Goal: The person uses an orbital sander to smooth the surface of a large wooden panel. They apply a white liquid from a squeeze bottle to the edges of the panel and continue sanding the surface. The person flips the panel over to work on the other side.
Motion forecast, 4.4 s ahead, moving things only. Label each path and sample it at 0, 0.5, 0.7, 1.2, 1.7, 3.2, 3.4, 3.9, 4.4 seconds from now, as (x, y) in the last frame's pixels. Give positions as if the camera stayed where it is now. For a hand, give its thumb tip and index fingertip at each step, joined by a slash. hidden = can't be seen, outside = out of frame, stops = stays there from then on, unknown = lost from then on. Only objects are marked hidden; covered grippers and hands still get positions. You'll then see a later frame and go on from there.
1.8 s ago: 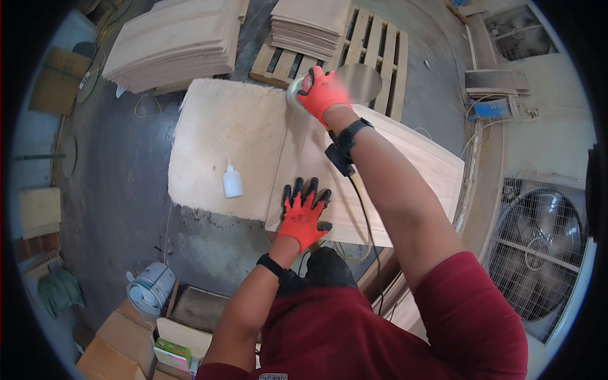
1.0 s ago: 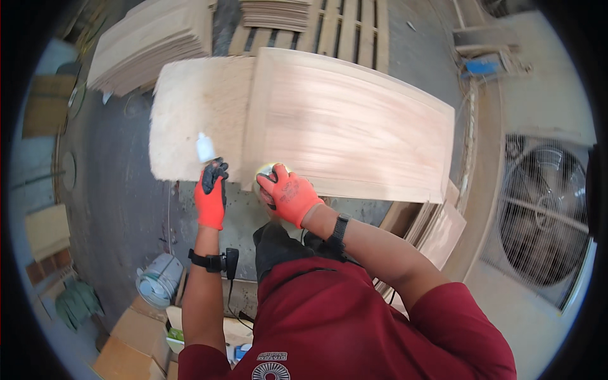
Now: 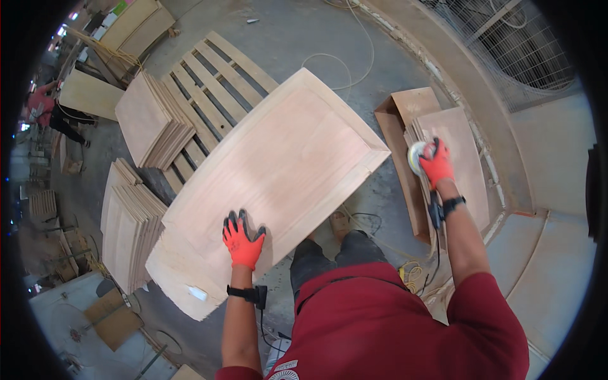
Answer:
orbital sander: (422, 156) (405, 218) (406, 224) (399, 203) (409, 190) (404, 197) (409, 204) (375, 196) (274, 236)
large wooden panel: (275, 173) (280, 178) (291, 177) (287, 153) (214, 111) (274, 168) (271, 173) (272, 187) (270, 188)
left hand: (263, 234)/(241, 213) (225, 161)/(215, 150) (228, 160)/(219, 148) (211, 165)/(207, 166) (136, 169)/(130, 166) (275, 226)/(263, 207) (298, 227)/(289, 207) (290, 261)/(278, 251) (236, 282)/(247, 280)
right hand: (423, 157)/(436, 138) (405, 224)/(424, 206) (403, 232)/(422, 215) (399, 211)/(415, 190) (409, 195)/(420, 173) (407, 202)/(415, 181) (411, 209)/(419, 188) (380, 203)/(386, 176) (287, 244)/(267, 226)

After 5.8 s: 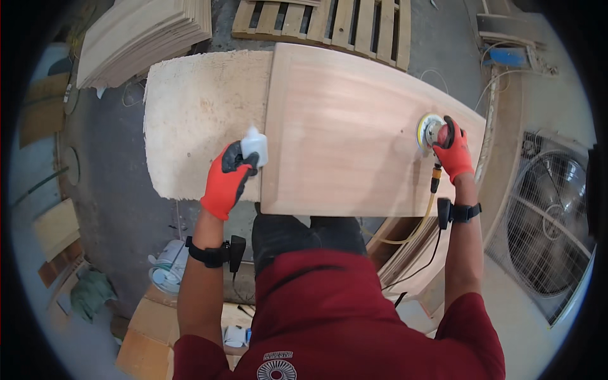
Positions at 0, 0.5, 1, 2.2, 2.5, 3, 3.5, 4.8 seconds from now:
white squeeze bottle: (254, 147) (262, 125) (262, 124) (263, 69) (257, 67) (262, 73) (270, 71) (262, 104)
left hand: (253, 157)/(251, 145) (260, 141)/(257, 128) (258, 140)/(254, 125) (262, 82)/(257, 75) (258, 79)/(252, 73) (261, 87)/(256, 77) (267, 83)/(263, 73) (259, 118)/(256, 104)

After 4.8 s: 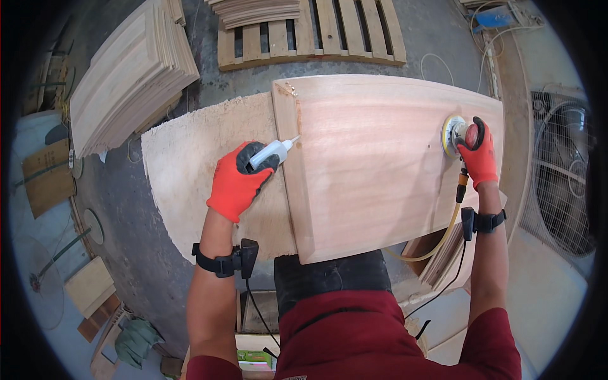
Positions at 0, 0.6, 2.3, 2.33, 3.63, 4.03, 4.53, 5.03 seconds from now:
orbital sander: (460, 135) (459, 132) (456, 123) (456, 123) (430, 232) (425, 238) (417, 244) (414, 246)
white squeeze bottle: (271, 154) (276, 182) (284, 247) (284, 247) (274, 260) (281, 251) (273, 260) (274, 257)
left hand: (271, 168)/(264, 153) (273, 199)/(268, 181) (283, 259)/(277, 241) (283, 260)/(277, 242) (273, 271)/(266, 254) (279, 263)/(275, 249) (271, 271)/(265, 256) (274, 265)/(268, 254)
right hand: (461, 146)/(476, 119) (462, 140)/(476, 116) (458, 128)/(473, 105) (458, 128)/(474, 106) (430, 245)/(448, 216) (425, 251)/(444, 220) (417, 257)/(436, 227) (415, 260)/(433, 229)

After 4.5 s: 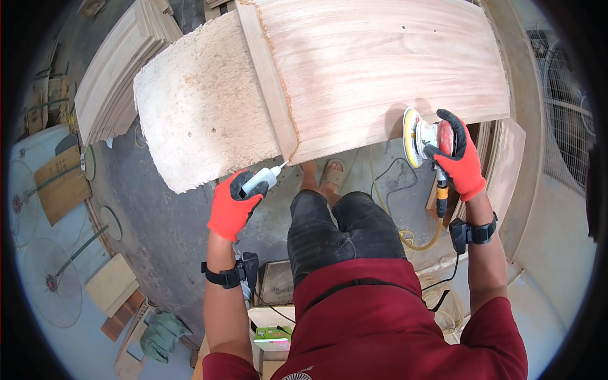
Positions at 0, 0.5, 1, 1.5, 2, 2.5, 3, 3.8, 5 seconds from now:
orbital sander: (427, 137) (424, 140) (424, 142) (424, 145) (427, 163) (433, 174) (433, 180) (427, 186) (446, 176)
white squeeze bottle: (261, 180) (261, 174) (272, 170) (267, 168) (285, 155) (309, 143) (326, 129) (358, 116) (381, 113)
left hand: (260, 194)/(253, 176) (261, 184)/(254, 172) (271, 185)/(264, 168) (267, 182)/(259, 165) (285, 169)/(278, 153) (307, 157)/(301, 144) (325, 141)/(320, 128) (355, 128)/(350, 117) (377, 120)/(377, 107)
right hand: (431, 153)/(443, 113) (430, 157)/(440, 115) (431, 162)/(440, 119) (429, 164)/(440, 121) (433, 183)/(445, 142) (435, 191)/(451, 157) (433, 196)/(450, 167) (424, 203)/(451, 178) (448, 193)/(463, 168)

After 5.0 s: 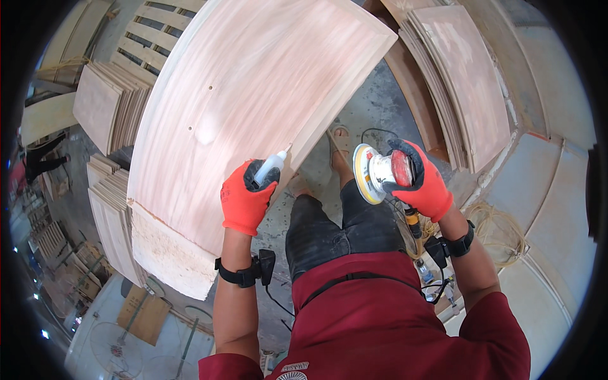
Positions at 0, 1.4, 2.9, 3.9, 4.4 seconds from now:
orbital sander: (380, 172) (407, 144) (421, 131) (412, 129) (409, 130)
white squeeze bottle: (270, 168) (306, 102) (344, 56) (331, 63) (334, 70)
left hand: (271, 179)/(262, 167) (307, 117)/(303, 105) (343, 66)/(337, 56) (331, 76)/(324, 61) (333, 83)/(326, 70)
right hand: (391, 192)/(398, 143) (415, 162)/(423, 121) (428, 149)/(436, 115) (420, 146)/(429, 111) (416, 148)/(426, 111)

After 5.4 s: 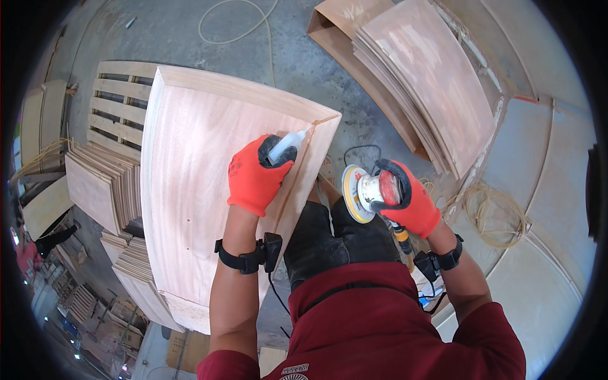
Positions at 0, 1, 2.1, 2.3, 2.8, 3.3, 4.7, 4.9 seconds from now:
orbital sander: (369, 191) (365, 190) (364, 166) (363, 166) (362, 170) (359, 172) (352, 179) (350, 181)
white squeeze bottle: (287, 145) (252, 139) (242, 150) (238, 149) (236, 149) (245, 149) (210, 162) (205, 161)
left hand: (288, 162)/(279, 146) (256, 152)/(248, 139) (247, 162)/(239, 150) (244, 162)/(235, 150) (240, 156)/(232, 148) (249, 162)/(240, 151) (216, 169)/(210, 166) (210, 167)/(204, 166)
right hand: (378, 209)/(385, 164) (375, 212)/(386, 161) (382, 188)/(376, 130) (382, 189)/(376, 131) (379, 191)/(373, 134) (376, 193)/(369, 137) (369, 201)/(362, 144) (365, 199)/(359, 145)

